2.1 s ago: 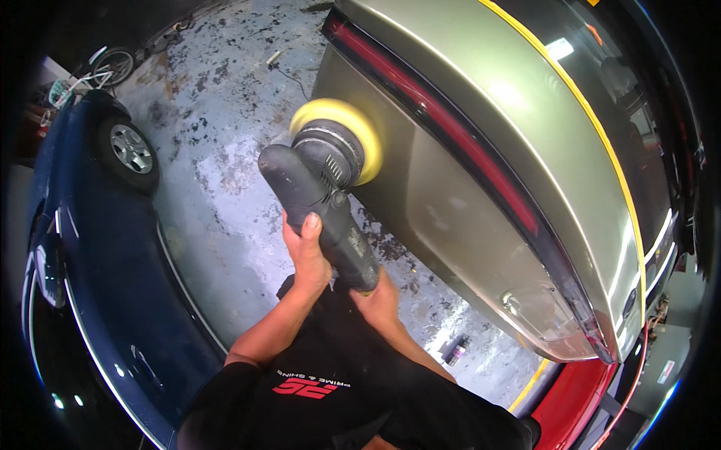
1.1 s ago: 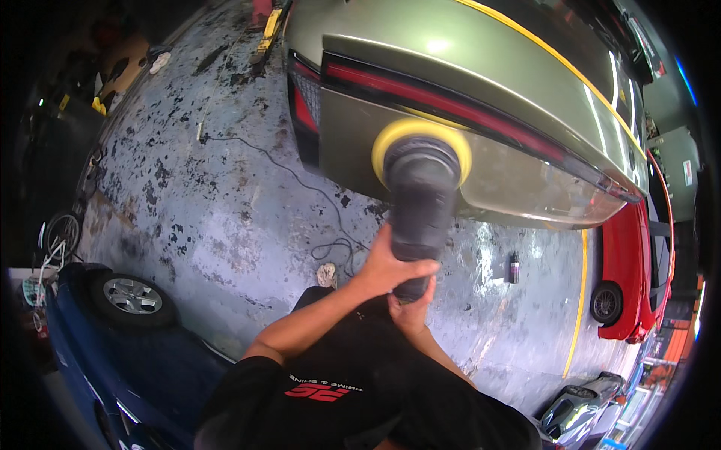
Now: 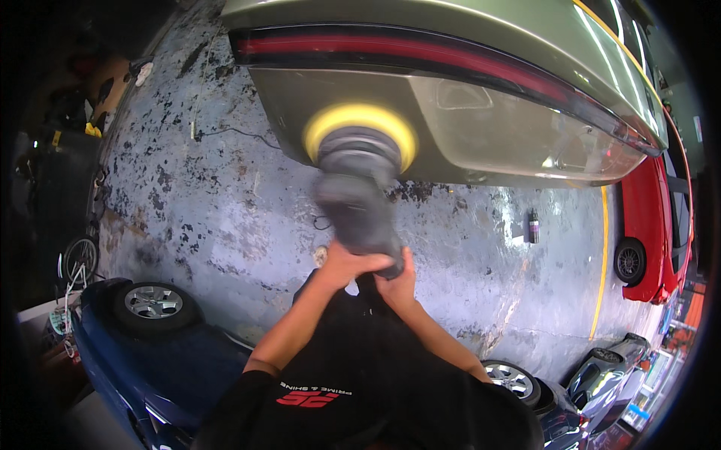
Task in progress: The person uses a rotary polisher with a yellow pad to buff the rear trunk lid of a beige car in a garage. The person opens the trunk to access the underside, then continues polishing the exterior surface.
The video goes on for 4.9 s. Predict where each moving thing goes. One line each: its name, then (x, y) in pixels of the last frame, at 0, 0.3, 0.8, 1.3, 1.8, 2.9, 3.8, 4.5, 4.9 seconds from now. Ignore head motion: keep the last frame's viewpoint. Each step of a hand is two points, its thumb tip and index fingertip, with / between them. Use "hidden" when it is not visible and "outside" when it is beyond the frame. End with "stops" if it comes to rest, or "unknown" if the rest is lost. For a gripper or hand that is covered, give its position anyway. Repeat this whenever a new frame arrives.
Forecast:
grey rotary polisher with yellow pad: (358, 186) (420, 194) (390, 201) (299, 205) (346, 198) (351, 201) (285, 165) (347, 165) (285, 203)
left hand: (387, 261)/(380, 219) (409, 262)/(397, 205) (391, 267)/(386, 228) (338, 263)/(334, 228) (386, 270)/(386, 230) (377, 276)/(377, 235) (319, 233)/(326, 184) (378, 250)/(377, 200) (299, 244)/(315, 208)
right hand: (373, 271)/(397, 243) (357, 269)/(388, 246) (349, 276)/(384, 255) (340, 270)/(359, 243) (380, 277)/(407, 250) (366, 291)/(402, 263) (363, 268)/(376, 227) (379, 268)/(413, 240) (361, 296)/(361, 245)

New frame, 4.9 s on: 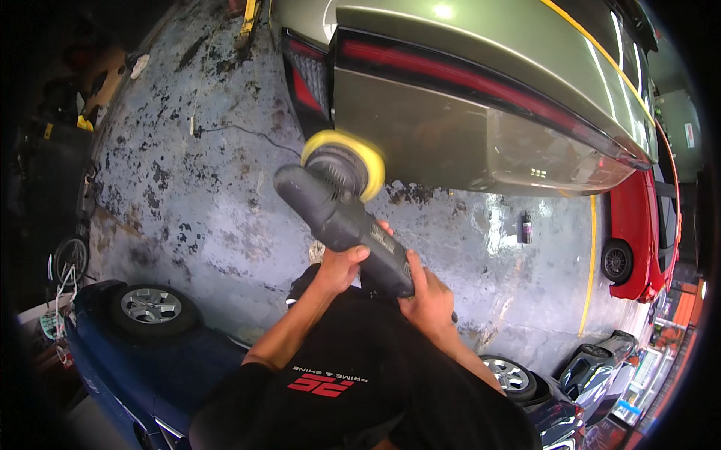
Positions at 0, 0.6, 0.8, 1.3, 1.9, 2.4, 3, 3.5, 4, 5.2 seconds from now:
grey rotary polisher with yellow pad: (340, 205) (359, 176) (358, 202) (366, 201) (372, 187) (361, 206) (376, 220) (330, 206) (384, 210) (356, 211)
left hand: (368, 247)/(373, 211) (399, 243)/(401, 201) (401, 251)/(399, 214) (408, 253)/(404, 216) (418, 252)/(412, 215) (404, 253)/(399, 219) (413, 277)/(415, 241) (377, 253)/(373, 216) (412, 267)/(413, 230) (395, 273)/(403, 243)
right hand: (404, 293)/(414, 246) (428, 274)/(442, 232) (427, 287)/(437, 243) (432, 285)/(443, 244) (431, 280)/(450, 243) (427, 289)/(437, 246) (437, 295)/(445, 260) (405, 260)/(405, 230) (423, 262)/(438, 243) (373, 269)/(394, 250)

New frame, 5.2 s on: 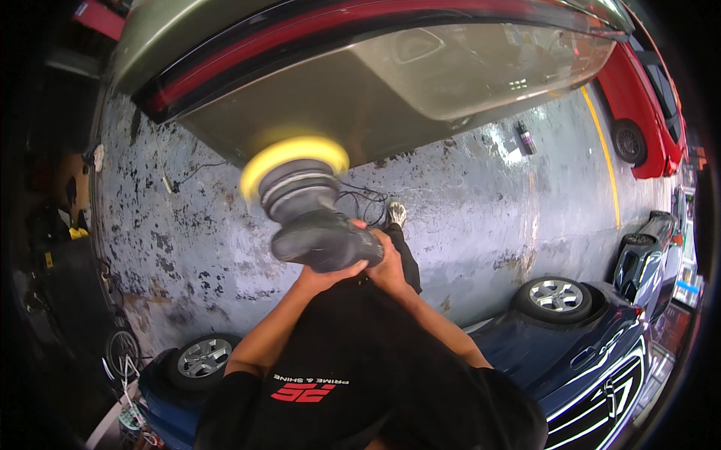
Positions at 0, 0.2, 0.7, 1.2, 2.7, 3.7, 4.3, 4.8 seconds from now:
grey rotary polisher with yellow pad: (310, 214) (354, 193) (280, 205) (271, 196) (369, 170) (411, 131) (459, 108) (502, 94)
left hand: (368, 264)/(363, 229) (395, 261)/(386, 222) (351, 263)/(345, 223) (347, 265)/(335, 205) (416, 249)/(402, 208) (499, 201)/(483, 166) (536, 172)/(523, 140) (563, 156)/(551, 129)
right hand: (360, 258)/(372, 231) (372, 258)/(388, 232) (347, 259)/(360, 227) (370, 258)/(380, 219) (377, 251)/(404, 222) (464, 231)/(480, 188) (498, 198)/(512, 162) (515, 184)/(530, 151)

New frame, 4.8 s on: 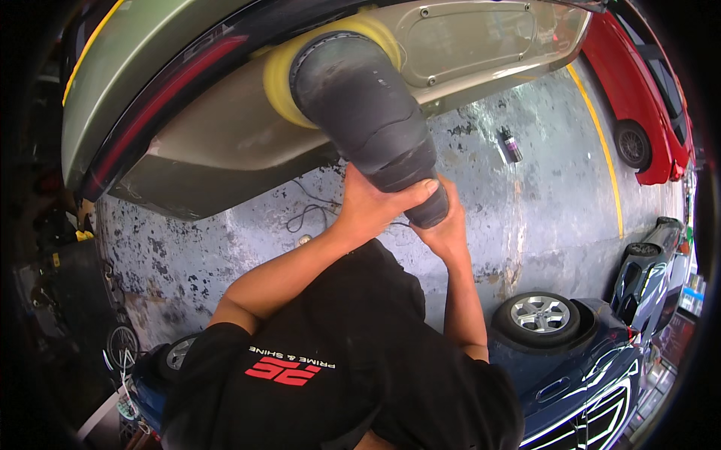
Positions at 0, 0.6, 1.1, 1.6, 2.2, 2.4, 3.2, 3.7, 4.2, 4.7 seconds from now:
grey rotary polisher with yellow pad: (363, 115) (395, 110) (398, 108) (410, 105) (286, 188) (350, 166) (288, 176) (279, 159) (391, 107) (392, 95)
left hand: (431, 185)/(418, 150) (471, 177)/(454, 141) (468, 175)/(453, 146) (462, 178)/(447, 145) (362, 239)/(349, 201) (387, 243)/(374, 207) (328, 258)/(321, 226) (340, 233)/(328, 192) (444, 181)/(435, 157) (466, 168)/(453, 142)
right hand: (407, 214)/(429, 174) (429, 217)/(449, 177) (426, 218)/(447, 178) (421, 218)/(443, 183) (364, 244)/(376, 210) (367, 253)/(391, 221) (330, 265)/(352, 230) (344, 243)/(364, 205) (412, 213)/(437, 175) (439, 206)/(456, 166)

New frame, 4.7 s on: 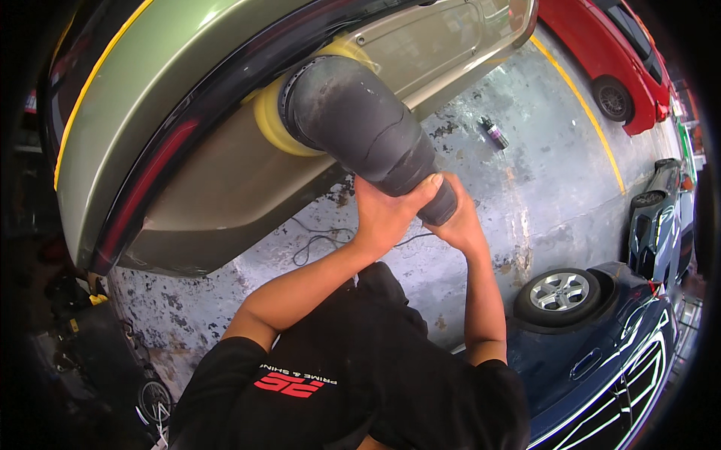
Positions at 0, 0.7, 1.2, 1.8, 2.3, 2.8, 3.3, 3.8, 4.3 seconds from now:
grey rotary polisher with yellow pad: (351, 126) (283, 223) (411, 148) (279, 264) (354, 199) (387, 168) (287, 270) (353, 146) (414, 107)
left hand: (435, 182)/(417, 159) (358, 255)/(338, 220) (480, 183)/(447, 155) (299, 261)/(278, 284) (404, 189)/(358, 227) (443, 156)/(389, 201) (305, 264)/(283, 284) (404, 121)/(335, 183) (438, 70)/(365, 119)
right hand: (423, 220)/(431, 177) (379, 253)/(378, 218) (482, 208)/(473, 194) (374, 240)/(365, 226) (446, 191)/(437, 179) (470, 170)/(459, 158) (385, 233)/(372, 213) (476, 155)/(450, 139) (507, 133)/(476, 118)

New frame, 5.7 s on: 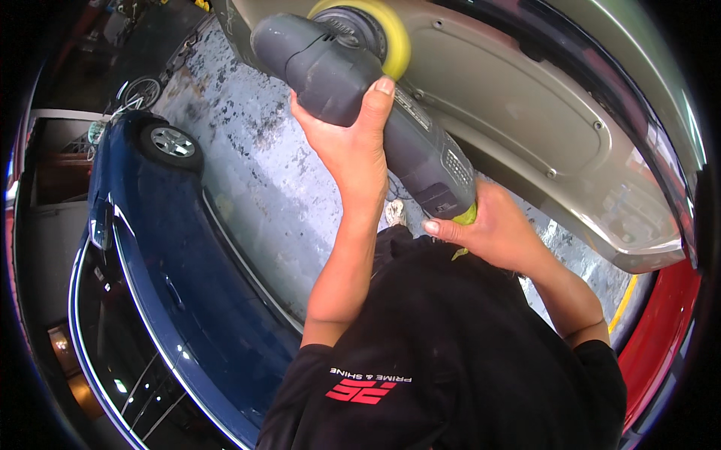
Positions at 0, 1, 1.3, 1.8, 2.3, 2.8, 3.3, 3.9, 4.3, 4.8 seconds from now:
grey rotary polisher with yellow pad: (363, 96) (374, 85) (370, 77) (391, 91) (448, 114) (419, 110) (331, 103) (421, 177) (492, 166) (471, 138)
left hand: (392, 77)/(319, 66) (420, 78)/(329, 57) (407, 65)/(326, 50) (430, 76)/(341, 56) (516, 136)/(401, 83) (470, 139)/(366, 103) (350, 96)/(300, 93) (466, 199)/(381, 176) (535, 240)/(448, 175) (523, 222)/(432, 134)
right hand: (429, 224)/(443, 196) (430, 227)/(443, 205) (425, 219)/(436, 188) (444, 229)/(454, 198) (490, 259)/(498, 230) (465, 249)/(477, 217) (394, 218)/(413, 187) (472, 291)/(482, 255) (502, 290)/(506, 270) (479, 277)/(489, 251)

